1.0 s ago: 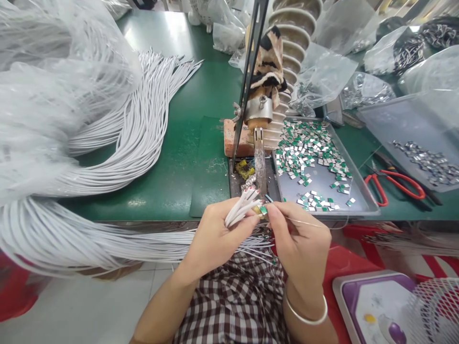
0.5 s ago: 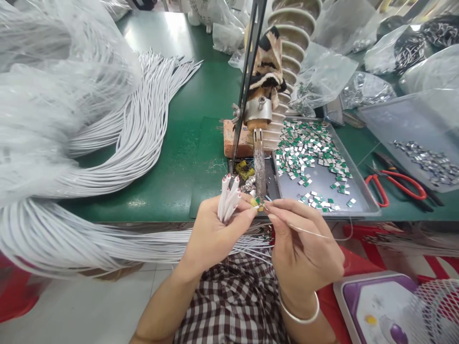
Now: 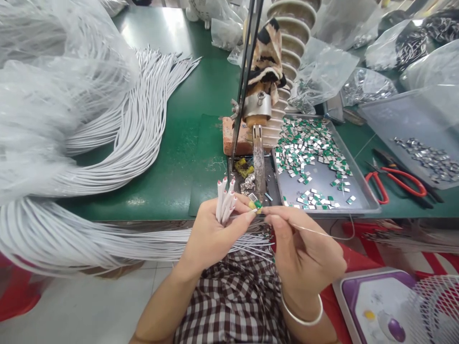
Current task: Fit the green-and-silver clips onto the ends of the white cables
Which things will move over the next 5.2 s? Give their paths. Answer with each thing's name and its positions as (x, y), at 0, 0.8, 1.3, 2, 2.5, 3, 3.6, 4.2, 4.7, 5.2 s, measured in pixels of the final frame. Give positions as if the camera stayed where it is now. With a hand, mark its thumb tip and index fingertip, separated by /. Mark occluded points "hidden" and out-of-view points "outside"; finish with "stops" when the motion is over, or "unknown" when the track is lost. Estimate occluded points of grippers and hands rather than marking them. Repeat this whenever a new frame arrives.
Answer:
bundle of white cables: (226, 203) (236, 242) (228, 231) (233, 219) (232, 218) (229, 214) (227, 212) (236, 207) (231, 209) (239, 212)
thin solder wire: (305, 229) (303, 253) (303, 240) (334, 189) (321, 199) (311, 234) (316, 221) (306, 227) (314, 234) (306, 223)
green-and-silver clip: (256, 203) (265, 216) (265, 215) (266, 215) (265, 216) hidden hidden hidden hidden hidden
green-and-silver clip: hidden hidden hidden hidden (284, 187) (265, 204) (264, 210) (266, 204) (262, 207) (261, 211)
left hand: (252, 211)/(250, 223) (262, 250)/(259, 233) (253, 228)/(250, 236) (253, 224)/(255, 231) (252, 222)/(258, 226) (251, 210)/(258, 222) (251, 210)/(253, 228) (250, 206)/(254, 214) (247, 208)/(254, 215) (254, 215)/(248, 226)
right hand: (274, 217)/(268, 210) (253, 240)/(250, 245) (262, 232)/(255, 234) (292, 175)/(298, 178) (284, 183)/(285, 186) (272, 208)/(272, 207) (291, 215)/(285, 195) (279, 211)/(275, 210) (286, 216)/(273, 217) (267, 209)/(263, 216)

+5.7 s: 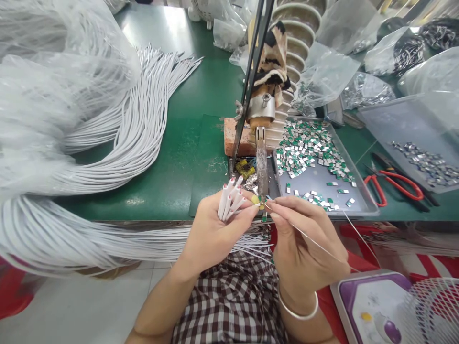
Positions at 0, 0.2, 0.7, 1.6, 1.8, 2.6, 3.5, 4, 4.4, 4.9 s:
bundle of white cables: (230, 200) (227, 200) (231, 200) (237, 213) (213, 211) (231, 239) (235, 217) (235, 215) (230, 207) (229, 210)
thin solder wire: (306, 236) (306, 235) (306, 225) (307, 231) (307, 234) (303, 249) (307, 225) (308, 229) stops
green-and-silver clip: (261, 203) (260, 201) (256, 207) (264, 211) (267, 219) (265, 217) hidden hidden hidden hidden
left hand: (254, 206)/(250, 218) (255, 207)/(252, 220) (248, 207)/(248, 221) (252, 211)/(253, 226) (237, 205)/(249, 220) (256, 239)/(257, 250) (254, 211)/(259, 224) (252, 212)/(258, 222) (251, 206)/(256, 218) (251, 208)/(259, 217)
right hand: (275, 210)/(272, 206) (273, 213)/(271, 210) (283, 213)/(281, 210) (271, 216)/(268, 206) (272, 222)/(271, 216) (265, 240)/(258, 249) (270, 210)/(266, 210) (281, 210)/(269, 200) (279, 211)/(274, 207) (279, 213)/(273, 209)

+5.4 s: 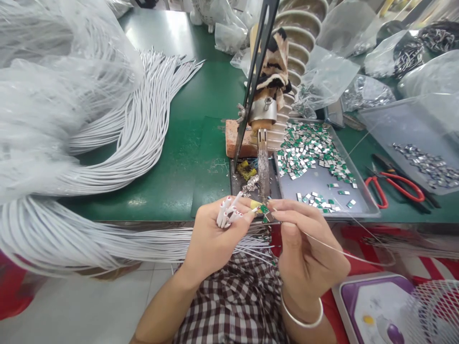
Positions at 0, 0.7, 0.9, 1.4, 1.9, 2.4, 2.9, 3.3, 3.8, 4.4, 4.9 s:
bundle of white cables: (228, 212) (230, 210) (229, 208) (229, 208) (227, 224) (240, 254) (230, 244) (233, 238) (228, 220) (230, 217) (234, 215)
thin solder wire: (310, 237) (316, 236) (307, 240) (305, 242) (310, 238) (291, 276) (301, 258) (337, 241) (315, 234) (300, 248) (312, 232)
green-and-silver clip: (265, 210) (260, 203) (260, 200) (259, 203) (268, 220) (262, 219) (261, 218) (262, 219) hidden hidden hidden
green-and-silver clip: hidden hidden hidden hidden hidden hidden hidden (300, 199) (282, 213) (263, 210) (267, 213)
left hand: (250, 211)/(255, 225) (252, 212)/(251, 227) (251, 208)/(253, 221) (252, 211)/(250, 225) (245, 219)/(258, 230) (252, 251)/(261, 236) (250, 234)/(248, 251) (250, 227)/(264, 235) (247, 214)/(257, 229) (249, 211)/(261, 227) (249, 211)/(255, 227)
right hand: (282, 221)/(274, 218) (285, 215)/(284, 201) (274, 215)/(273, 214) (274, 220)/(271, 218) (277, 222)/(276, 220) (256, 240)/(255, 248) (265, 233)/(262, 241) (297, 195)/(296, 201) (282, 206)/(285, 211) (263, 216)/(267, 212) (288, 217)/(287, 204)

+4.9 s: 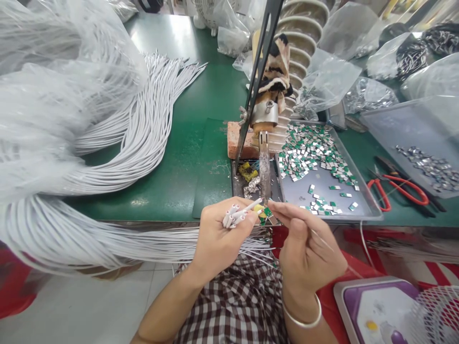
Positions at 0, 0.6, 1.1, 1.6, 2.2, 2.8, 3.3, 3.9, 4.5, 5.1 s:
bundle of white cables: (235, 216) (237, 215) (245, 221) (248, 221) (238, 207) (242, 221) (247, 254) (240, 242) (237, 233) (233, 219)
thin solder wire: (314, 234) (313, 244) (312, 229) (300, 249) (303, 248) (307, 254) (312, 273) (311, 260) (330, 238) (306, 229)
green-and-silver clip: (268, 214) (269, 211) (270, 217) (263, 209) (263, 206) (266, 212) (263, 219) (263, 220) (263, 220) hidden
green-and-silver clip: hidden hidden hidden hidden hidden hidden hidden hidden (289, 207) (268, 212)
left hand: (251, 212)/(257, 229) (252, 209)/(258, 226) (255, 217)/(257, 233) (260, 220)/(258, 236) (253, 207)/(254, 222) (254, 219)/(255, 234) (253, 240)/(269, 238) (259, 234)/(264, 244) (258, 227)/(265, 234) (251, 210)/(258, 224)
right hand: (290, 218)/(289, 206) (282, 222)/(275, 217) (282, 212)/(278, 220) (273, 213)/(269, 220) (278, 213)/(277, 210) (292, 222)/(283, 210) (270, 241)/(274, 245) (274, 236)/(268, 240) (300, 202)/(291, 206) (273, 209)/(274, 212)

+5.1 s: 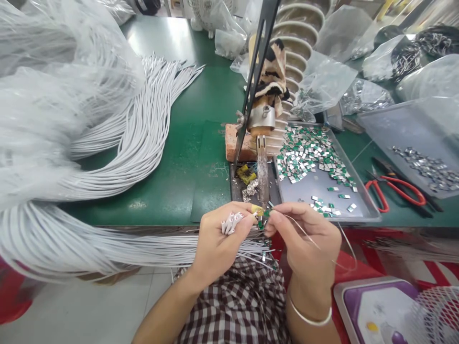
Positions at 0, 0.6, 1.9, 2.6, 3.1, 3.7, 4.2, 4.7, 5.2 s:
bundle of white cables: (232, 224) (229, 223) (202, 249) (233, 221) (230, 221) (240, 224) (230, 209) (227, 200) (249, 226)
thin solder wire: (305, 233) (314, 241) (283, 235) (313, 242) (310, 248) (300, 255) (301, 250) (299, 254) (315, 275)
green-and-silver clip: (266, 216) (265, 218) (253, 236) (268, 218) (268, 216) (264, 218) (262, 211) (261, 208) (274, 223)
left hand: (249, 214)/(257, 228) (248, 215)/(256, 231) (234, 232)/(240, 248) (251, 215)/(255, 230) (252, 215)/(256, 231) (258, 222)/(257, 236) (257, 218)/(248, 229) (259, 217)/(247, 226) (265, 230)/(261, 240)
right hand: (271, 212)/(273, 215) (300, 211)/(284, 221) (267, 208)/(265, 222) (290, 211)/(293, 218) (286, 217)/(289, 225) (270, 215)/(265, 219) (279, 219)/(279, 218) (274, 221)/(275, 219) (298, 242)/(279, 236)

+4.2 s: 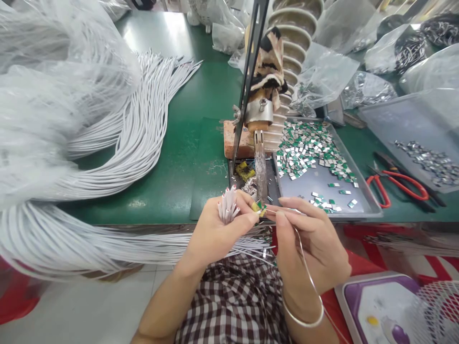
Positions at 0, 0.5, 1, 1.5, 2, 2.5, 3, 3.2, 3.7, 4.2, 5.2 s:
bundle of white cables: (228, 206) (225, 197) (248, 223) (251, 252) (244, 236) (245, 237) (231, 225) (232, 221) (230, 220) (232, 218) (238, 220)
thin solder wire: (300, 247) (298, 250) (314, 271) (309, 269) (307, 251) (319, 205) (321, 238) (305, 238) (297, 262) (315, 242) (298, 247)
green-and-silver clip: (261, 207) (260, 204) (273, 220) hidden hidden hidden hidden hidden hidden hidden hidden
green-and-silver clip: hidden hidden hidden hidden hidden (288, 180) (284, 209) (269, 210) (264, 210) (269, 212) (262, 209)
left hand: (255, 214)/(247, 226) (258, 213)/(245, 223) (264, 226)/(259, 237) (256, 242)/(270, 240) (260, 234)/(256, 246) (262, 235)/(266, 246) (252, 219)/(256, 231) (251, 215)/(256, 229) (250, 215)/(258, 228) (250, 211)/(257, 223) (253, 215)/(254, 230)
right hand: (278, 215)/(277, 215) (273, 218)/(274, 216) (297, 238)/(277, 232) (268, 242)/(271, 242) (272, 231)/(266, 246) (291, 180)/(287, 181) (288, 200)/(284, 198) (272, 212)/(275, 207) (266, 215)/(266, 210) (294, 216)/(291, 203) (269, 210)/(263, 217)

